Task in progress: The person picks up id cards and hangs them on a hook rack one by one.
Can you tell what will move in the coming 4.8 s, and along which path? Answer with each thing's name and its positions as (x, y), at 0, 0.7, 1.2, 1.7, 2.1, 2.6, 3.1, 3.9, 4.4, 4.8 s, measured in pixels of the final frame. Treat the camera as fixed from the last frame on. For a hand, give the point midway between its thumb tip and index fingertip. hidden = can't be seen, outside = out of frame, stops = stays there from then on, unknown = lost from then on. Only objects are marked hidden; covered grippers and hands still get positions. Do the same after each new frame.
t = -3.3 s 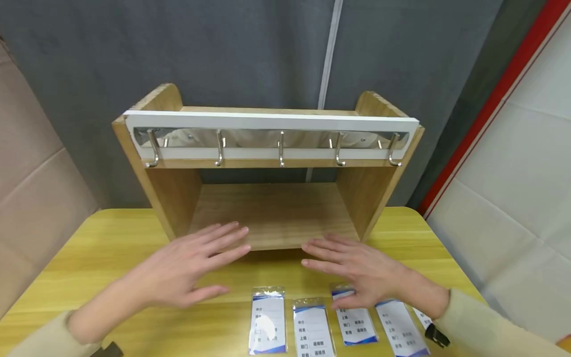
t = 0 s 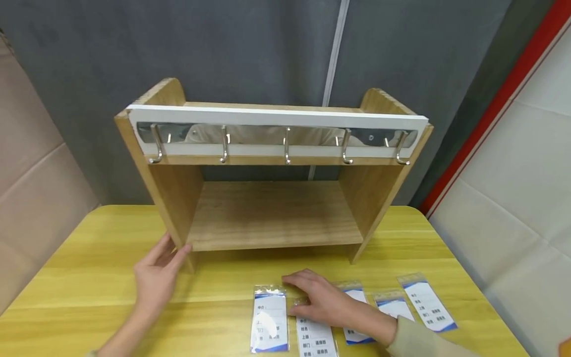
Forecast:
right hand: (282, 298) (279, 296) (278, 299) (278, 300) (278, 300) (277, 302) (277, 303) (276, 294) (271, 287) (270, 284)

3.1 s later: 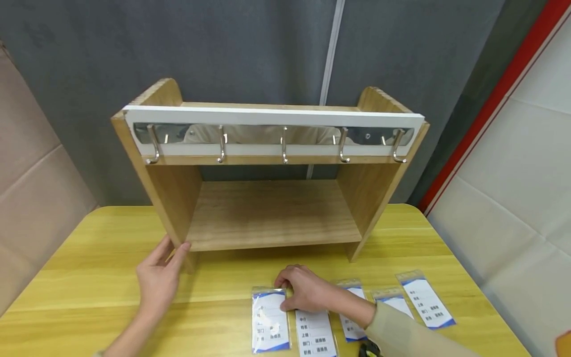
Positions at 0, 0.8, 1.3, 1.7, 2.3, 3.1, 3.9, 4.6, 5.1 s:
white and blue ID card in clear sleeve: (269, 320) (270, 315) (266, 312) (265, 310) (264, 295) (259, 273) (256, 259) (250, 249) (245, 239)
right hand: (276, 302) (275, 293) (270, 286) (269, 283) (270, 271) (270, 253) (268, 240) (263, 230) (259, 217)

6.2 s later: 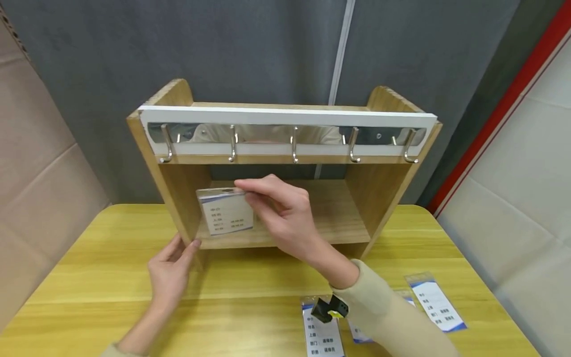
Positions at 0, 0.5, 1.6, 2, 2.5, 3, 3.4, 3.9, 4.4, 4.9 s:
white and blue ID card in clear sleeve: (226, 211) (214, 208) (189, 199) (178, 199) (167, 195) (165, 199) (167, 199) (172, 198) (170, 194) (173, 189)
right hand: (240, 192) (227, 186) (202, 173) (189, 171) (177, 167) (174, 166) (174, 165) (175, 164) (178, 163) (189, 164)

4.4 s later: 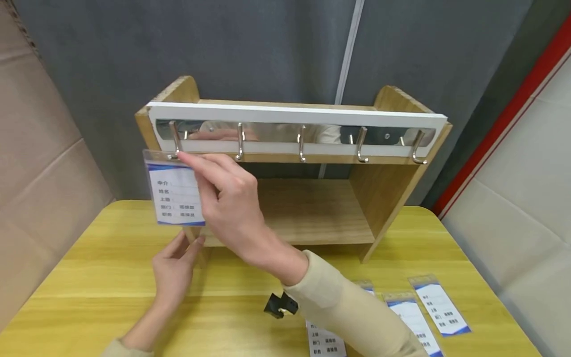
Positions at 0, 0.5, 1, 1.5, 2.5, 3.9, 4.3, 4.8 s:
right hand: (185, 160) (196, 162) (220, 180) (255, 214) (327, 244) (326, 273) (326, 285) (327, 304)

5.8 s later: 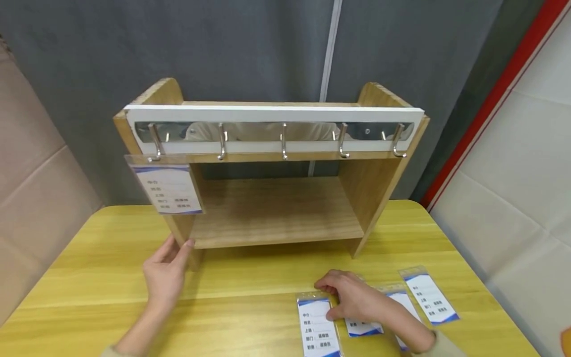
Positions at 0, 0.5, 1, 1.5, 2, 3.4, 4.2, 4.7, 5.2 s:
white and blue ID card in clear sleeve: (319, 326) (319, 326) (318, 327) (318, 327) (318, 327) (308, 303) (305, 296) (301, 292) (295, 287)
right hand: (319, 307) (318, 306) (318, 306) (319, 311) (317, 310) (313, 283) (309, 275) (305, 272) (303, 269)

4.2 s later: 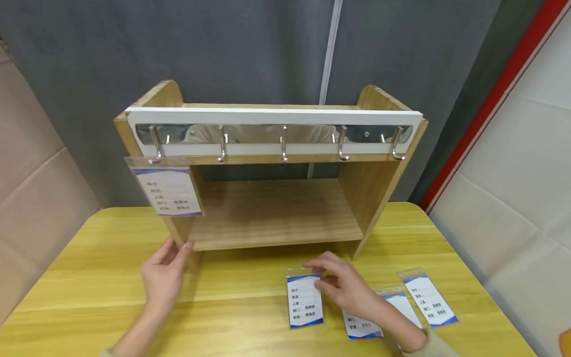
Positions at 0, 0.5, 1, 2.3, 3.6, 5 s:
white and blue ID card in clear sleeve: (304, 298) (300, 294) (294, 289) (278, 275) (261, 248) (232, 211)
right hand: (308, 277) (304, 274) (303, 271) (289, 255) (272, 225) (244, 192)

